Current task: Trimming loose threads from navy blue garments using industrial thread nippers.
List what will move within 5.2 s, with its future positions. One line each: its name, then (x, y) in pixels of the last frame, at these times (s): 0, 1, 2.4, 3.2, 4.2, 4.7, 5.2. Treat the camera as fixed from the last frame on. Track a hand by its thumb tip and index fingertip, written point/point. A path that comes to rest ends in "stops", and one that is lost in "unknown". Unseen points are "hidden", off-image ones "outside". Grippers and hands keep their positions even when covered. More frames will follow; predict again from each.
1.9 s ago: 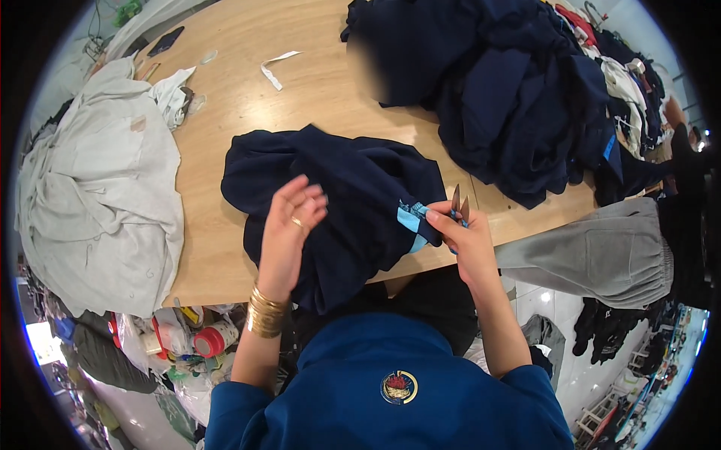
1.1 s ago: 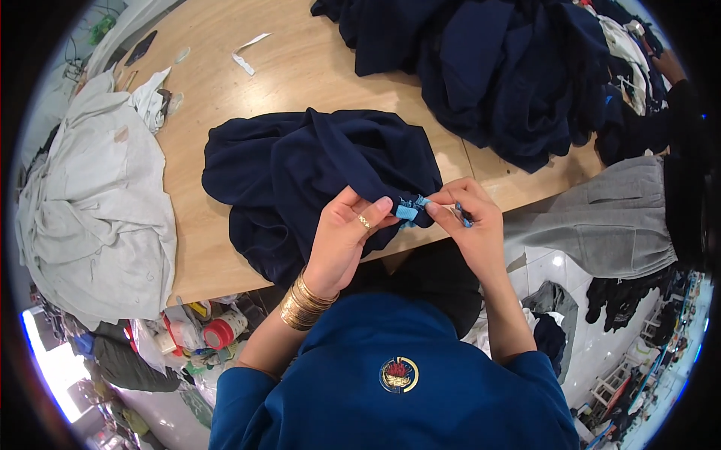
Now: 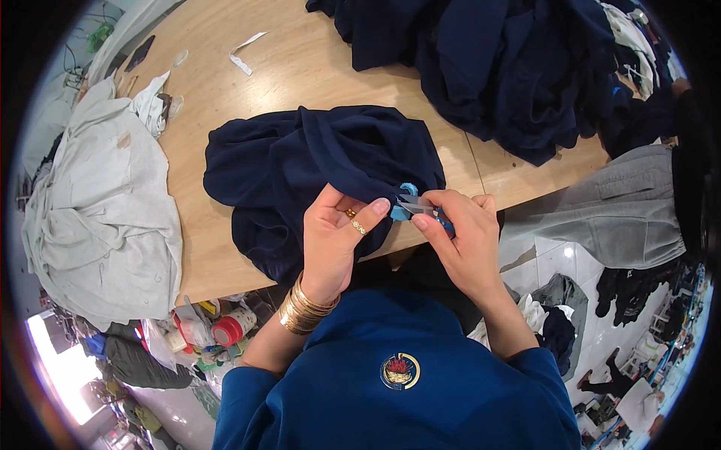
navy shorts with light blue trim: (318, 180) (317, 180) (317, 180) (311, 154) (307, 168) (295, 188) (319, 168)
blue-handled thread nippers: (428, 211) (420, 213) (411, 208) (388, 197) (392, 216) (444, 219) (510, 289)
left hand: (384, 205)/(375, 181) (382, 206)/(362, 165) (377, 205)/(355, 170) (368, 199)/(342, 154) (349, 204)/(328, 176) (348, 204)/(333, 172) (355, 204)/(333, 176)
right hand: (414, 220)/(428, 204) (404, 218)/(421, 201) (395, 220)/(413, 204) (383, 208)/(397, 192) (369, 234)/(382, 186) (402, 208)/(404, 192) (456, 279)/(449, 269)

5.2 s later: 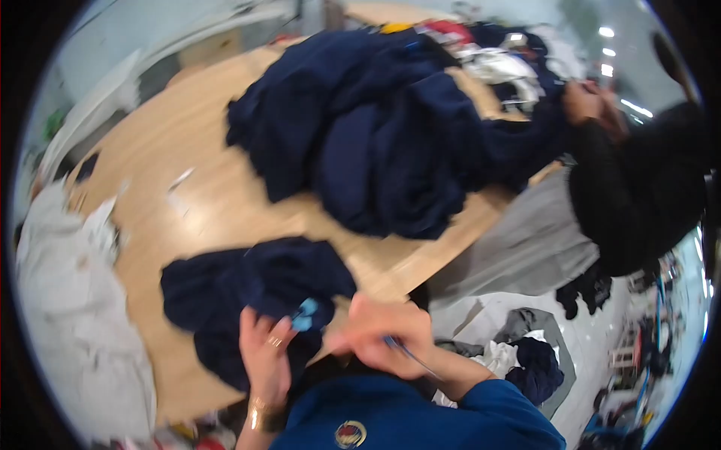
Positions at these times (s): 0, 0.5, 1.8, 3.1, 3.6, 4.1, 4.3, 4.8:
navy shorts with light blue trim: (254, 298) (243, 295) (246, 289) (245, 287) (246, 298) (241, 308) stops
blue-handled thread nippers: (403, 351) hidden (316, 306) (313, 327) (339, 323) (337, 317) (333, 320) (333, 322)
left hand: (287, 321)/(266, 302) (281, 314)/(263, 293) (289, 313)/(274, 293) (290, 319)/(272, 288) (287, 322)/(270, 300) (298, 324)/(282, 304) stops
right hand: (360, 356)/(351, 351) outside (301, 310)/(302, 301) (313, 317)/(296, 308) (318, 324)/(319, 311) (324, 327)/(337, 314) stops

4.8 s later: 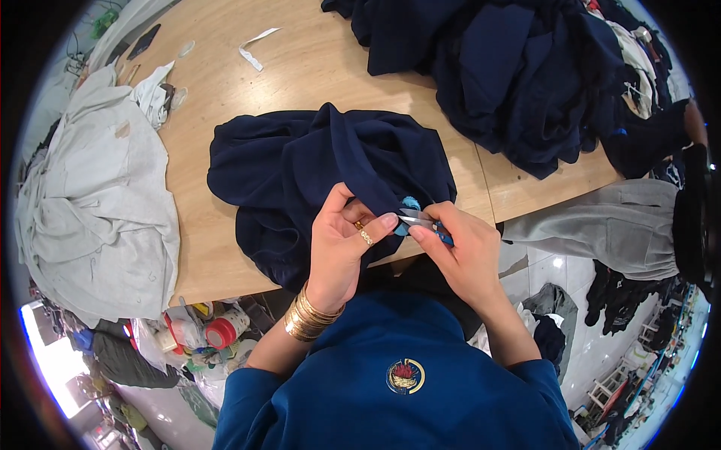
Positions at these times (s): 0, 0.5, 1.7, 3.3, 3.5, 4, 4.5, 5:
navy shorts with light blue trim: (321, 180) (322, 179) (316, 185) (292, 181) stops
blue-handled thread nippers: (428, 225) (427, 222) (464, 211) (384, 210) (392, 216) (393, 223) (408, 210) (384, 203)
left hand: (393, 220)/(376, 188) (393, 217)/(375, 185) (242, 178)/(238, 162) (302, 195)/(324, 193) (332, 203)/(335, 196) (346, 215)/(337, 210) stops
right hand: (412, 230)/(430, 219) (411, 227)/(428, 220) (440, 205)/(447, 196) (347, 213)/(350, 205) (355, 217)/(357, 209) (361, 212)/(355, 198) (370, 210)/(375, 196) (371, 218)/(384, 195)

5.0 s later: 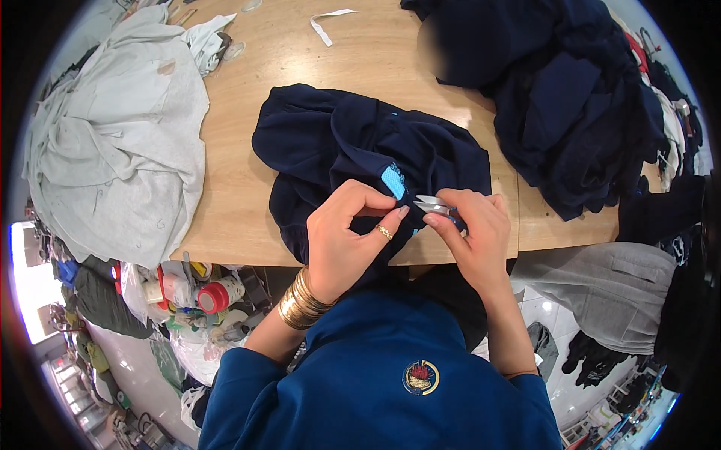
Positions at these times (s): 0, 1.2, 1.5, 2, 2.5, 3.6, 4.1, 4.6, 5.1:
navy shorts with light blue trim: (360, 164) (361, 165) (362, 164) (363, 164) (363, 164) (353, 175) (375, 157) (393, 171) (400, 168)
blue-handled thread nippers: (439, 208) (428, 211) (448, 204) (430, 214) (430, 210) (430, 235) (562, 150) (475, 201) (485, 195)
left hand: (398, 212)/(388, 205) (401, 216)/(392, 205) (393, 212)/(391, 198) (389, 207)/(395, 195) (390, 208)/(398, 192) (304, 231)/(299, 217) (278, 192)/(282, 173) (313, 183)/(321, 151) (318, 168)/(336, 148)
right hand: (424, 219)/(440, 200) (418, 218)/(434, 205) (430, 210)/(442, 200) (419, 220)/(432, 206) (415, 218)/(427, 207) (403, 234)/(409, 218) (526, 140)/(530, 140) (457, 185)/(458, 166) (453, 184)/(461, 178)

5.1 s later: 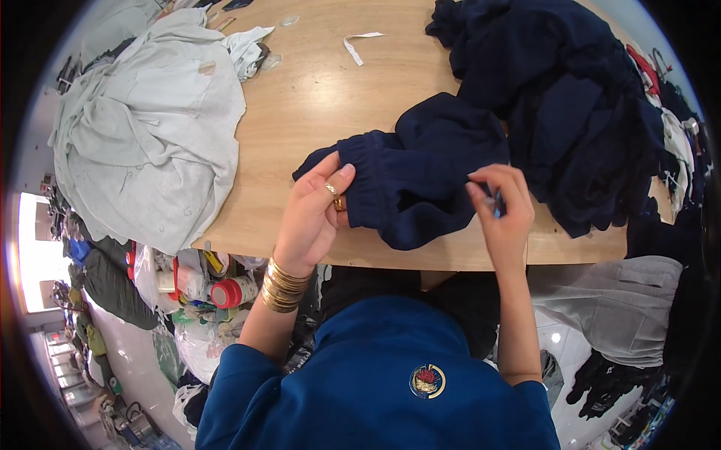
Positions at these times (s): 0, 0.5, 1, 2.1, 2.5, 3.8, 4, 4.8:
navy shorts with light blue trim: (419, 171) (430, 173) (435, 178) (439, 178) (440, 178) (436, 180) (430, 181) (407, 187)
blue-handled thread nippers: (495, 201) (462, 233) (480, 224) (502, 247) (487, 243) (539, 227) (527, 213) (499, 181)
left hand: (349, 165)/(365, 151) (414, 202)/(414, 169) (429, 205)/(433, 183) unknown
right hand: (466, 191)/(473, 185) (426, 228)/(437, 216) (446, 222)/(445, 221) (473, 226)/(479, 218) (471, 241)/(491, 228) (515, 209)/(522, 198) (506, 203)/(508, 190) (469, 189)/(466, 185)

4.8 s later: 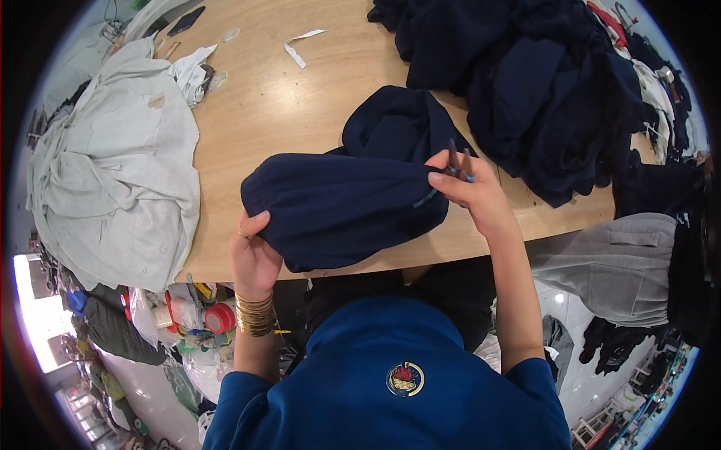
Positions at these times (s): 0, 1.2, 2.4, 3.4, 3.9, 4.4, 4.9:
navy shorts with light blue trim: (360, 189) (416, 175) (400, 207) (389, 205) (389, 202) (395, 206) (399, 206)
blue-handled thread nippers: (460, 165) (537, 135) (556, 124) (447, 220) (441, 216) (432, 216) (433, 218)
left hand: (263, 217)/(273, 186) (350, 199)/(353, 170) (305, 179)/(328, 179) (356, 202)/(367, 175) (353, 201)/(365, 174) (357, 196)/(373, 178) (364, 196)/(382, 179)
right hand: (428, 179)/(424, 175) (495, 145)/(481, 119) (528, 127)/(514, 117) (407, 208)/(410, 199) (415, 226)/(436, 206) stops

